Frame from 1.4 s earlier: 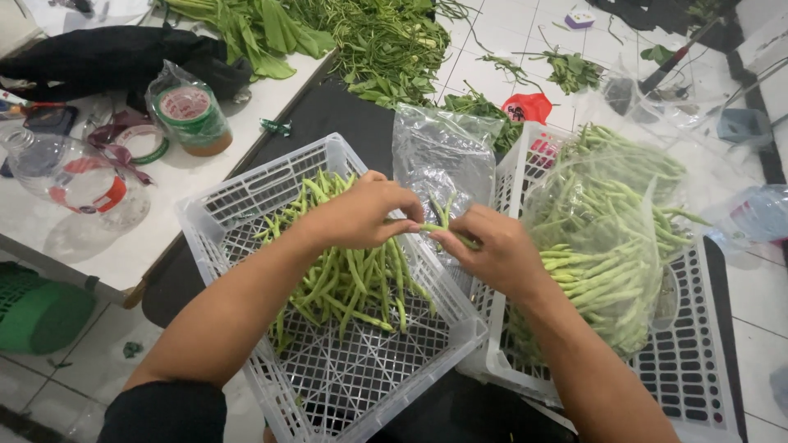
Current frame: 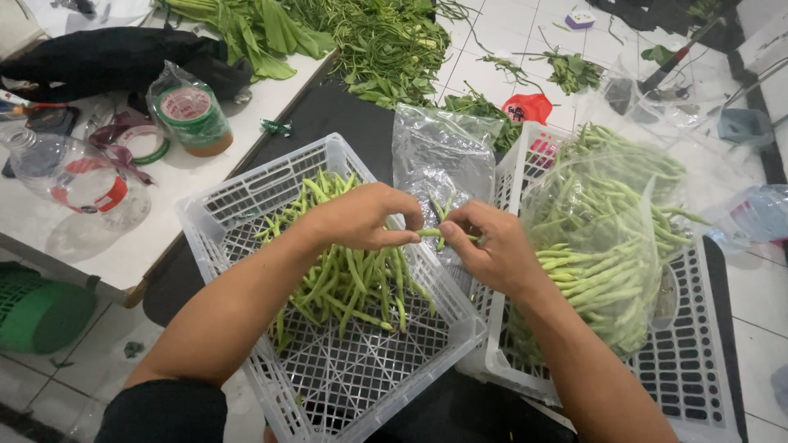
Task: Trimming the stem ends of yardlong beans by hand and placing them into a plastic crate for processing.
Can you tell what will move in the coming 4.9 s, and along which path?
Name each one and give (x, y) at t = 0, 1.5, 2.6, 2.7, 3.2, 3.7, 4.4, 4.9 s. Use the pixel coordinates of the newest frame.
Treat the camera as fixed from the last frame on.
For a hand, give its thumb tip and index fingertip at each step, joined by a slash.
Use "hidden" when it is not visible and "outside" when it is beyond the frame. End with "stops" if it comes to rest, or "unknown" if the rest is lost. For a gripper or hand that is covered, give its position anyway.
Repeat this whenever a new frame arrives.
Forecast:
green yardlong bean: (428, 233) (328, 171) hidden hidden hidden hidden hidden hidden
curved green yardlong bean: hidden hidden hidden hidden (445, 176) (419, 205) (427, 211) (430, 219)
left hand: (418, 236)/(416, 236) (319, 183)/(306, 194) (341, 191)/(357, 202) (344, 190)/(357, 204) (298, 100)/(294, 142) (361, 142)/(370, 142) (418, 212)/(406, 230) (419, 206)/(421, 232)
right hand: (441, 220)/(442, 229) (435, 251)/(444, 233) (437, 252)/(441, 251) (431, 240)/(437, 235) (488, 169)/(485, 164) (433, 219)/(442, 217) (433, 226)/(432, 230) (432, 228)/(428, 231)

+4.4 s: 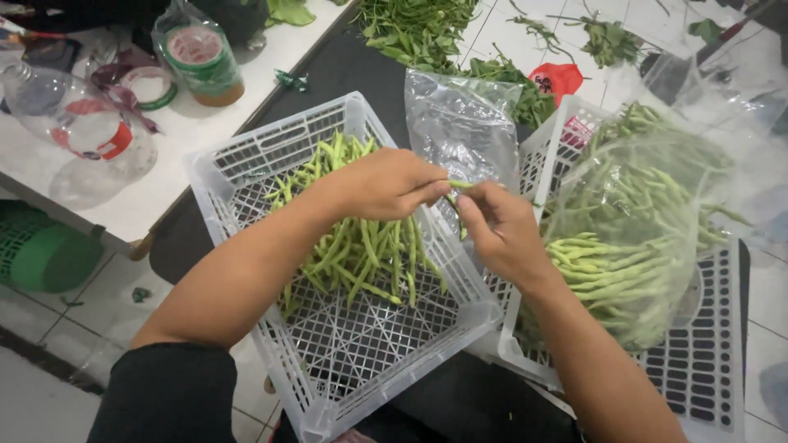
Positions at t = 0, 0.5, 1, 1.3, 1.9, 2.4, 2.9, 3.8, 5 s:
curved green yardlong bean: (457, 185) (460, 193) (463, 192) (465, 192) (469, 187) (462, 192) (462, 193) (485, 190) (503, 188)
left hand: (449, 185)/(431, 203) (451, 178)/(448, 206) (458, 194)/(461, 191) (455, 195)/(448, 206) (459, 192)/(441, 215) (453, 195)/(451, 209) (443, 200)/(435, 222) (462, 211)/(430, 240) (464, 211)/(444, 241)
right hand: (462, 201)/(459, 205) (462, 203)/(456, 206) (473, 194)/(465, 210) (478, 194)/(470, 212) (488, 174)/(477, 208) (469, 184)/(459, 219) (457, 190)/(451, 221) (465, 196)/(462, 228) (460, 195)/(466, 232)

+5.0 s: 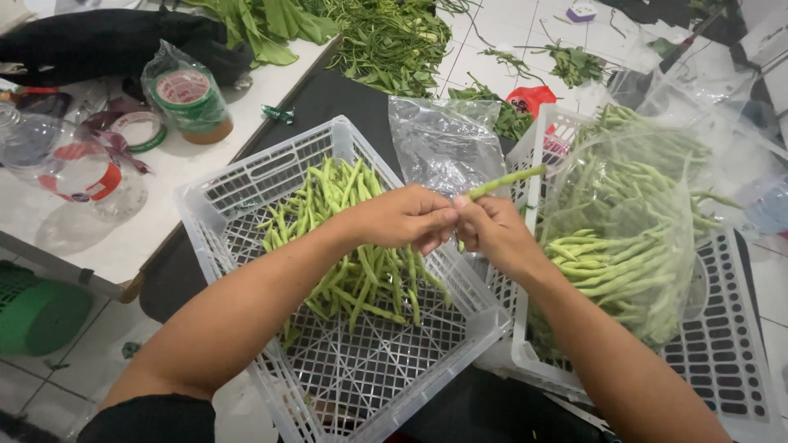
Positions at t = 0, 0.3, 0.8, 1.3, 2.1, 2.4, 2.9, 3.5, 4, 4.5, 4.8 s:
curved green yardlong bean: (495, 185) (494, 186) (479, 177) (459, 186) (426, 187) (465, 194) (461, 203) (458, 215) (454, 215) (450, 215) (448, 220)
left hand: (459, 212)/(442, 245) (450, 214)/(441, 239) (441, 190)/(424, 210) (448, 213)/(443, 211) (424, 197)/(404, 204) (451, 211)/(436, 208) (447, 234)/(424, 236) (454, 181)/(455, 238) (449, 189)/(460, 229) (452, 210)/(464, 231) (449, 210)/(472, 217)
right hand: (453, 197)/(463, 234) (448, 192)/(464, 239) (445, 211)/(463, 251) (429, 231)/(445, 268) (463, 195)/(476, 241) (475, 215)/(453, 199) (463, 192)/(441, 198) (481, 190)/(450, 177) (470, 197)/(450, 168) (461, 206)/(450, 159) (462, 208)/(452, 155)

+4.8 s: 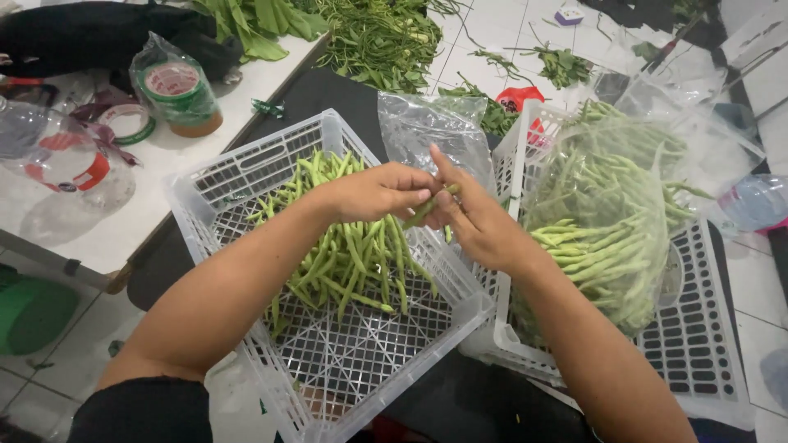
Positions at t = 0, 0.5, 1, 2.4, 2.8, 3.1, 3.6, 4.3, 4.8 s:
curved green yardlong bean: (431, 204) (435, 199) (435, 201) (373, 162) (353, 167) hidden hidden hidden hidden
empty clear plastic bag: (436, 146) (436, 146) (436, 146) (436, 146) (436, 146) (436, 146) (436, 146) (417, 147) (406, 141)
left hand: (432, 195)/(454, 202) (433, 211)/(455, 205) (428, 202)/(456, 204) (372, 175)/(367, 182) (355, 174)/(336, 181) (337, 191)/(322, 205) (347, 160)/(339, 165) (363, 160)/(335, 180) (418, 195)/(404, 160)
right hand: (443, 192)/(433, 142) (445, 189)/(439, 140) (451, 189)/(442, 140) (460, 179)/(447, 181) (472, 208)/(454, 196) (451, 228)/(437, 211) (434, 203)/(442, 199) (435, 203)/(438, 196) (443, 188)/(447, 176)

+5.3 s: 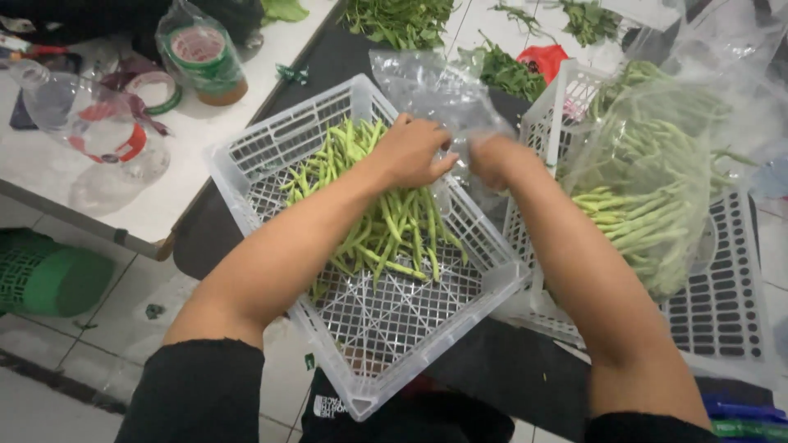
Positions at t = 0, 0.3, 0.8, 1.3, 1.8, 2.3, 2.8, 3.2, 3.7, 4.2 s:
thin green yardlong bean: hidden (466, 150) (494, 150) (504, 152) (491, 149) (477, 154) (473, 153) (474, 155) (465, 145) (466, 161)
empty clear plastic bag: (443, 107) (439, 109) (480, 119) stops
left hand: (460, 162)/(448, 154) (460, 162)/(445, 153) (465, 145)/(463, 162) (472, 155)/(474, 123) (467, 142)/(477, 135) (469, 146)/(463, 152) (475, 148)/(474, 154) (468, 154)/(470, 155) (462, 142)/(456, 145) (454, 161)/(453, 159)
right hand: (473, 174)/(483, 169) (473, 171)/(472, 161) (497, 159)/(517, 173) (504, 159)/(509, 158) (486, 149)/(485, 155) (480, 153)/(473, 156) (470, 158)/(470, 155) (471, 162)/(472, 164) (463, 158)/(462, 157) (471, 172)/(468, 180)

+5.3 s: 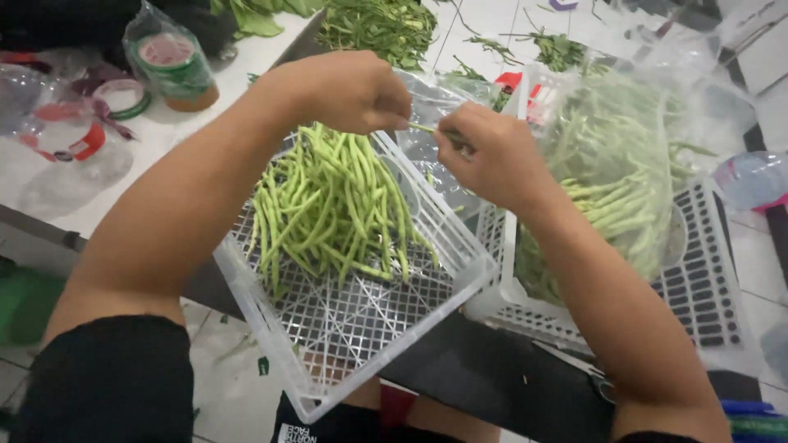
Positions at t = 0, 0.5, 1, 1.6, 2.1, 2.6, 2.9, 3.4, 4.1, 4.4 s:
thin green yardlong bean: (426, 129) (440, 137) (431, 164) (436, 174) (434, 188) (430, 173) (429, 184) (440, 180) (436, 174) (436, 170)
left hand: (402, 125)/(398, 131) (432, 151)/(428, 141) (425, 171)/(426, 171) (429, 178)/(414, 176) (432, 188)/(434, 198) (426, 165)/(420, 179) (427, 180)/(414, 190) (439, 178)/(435, 191) (432, 166)/(427, 178) (431, 162)/(425, 174)
right hand: (439, 137)/(443, 141) (439, 145)/(443, 150) (446, 174)/(440, 171) (452, 178)/(447, 191) (443, 193)/(439, 204) (441, 176)/(434, 199) (438, 188)/(437, 205) (446, 182)/(446, 205) stops

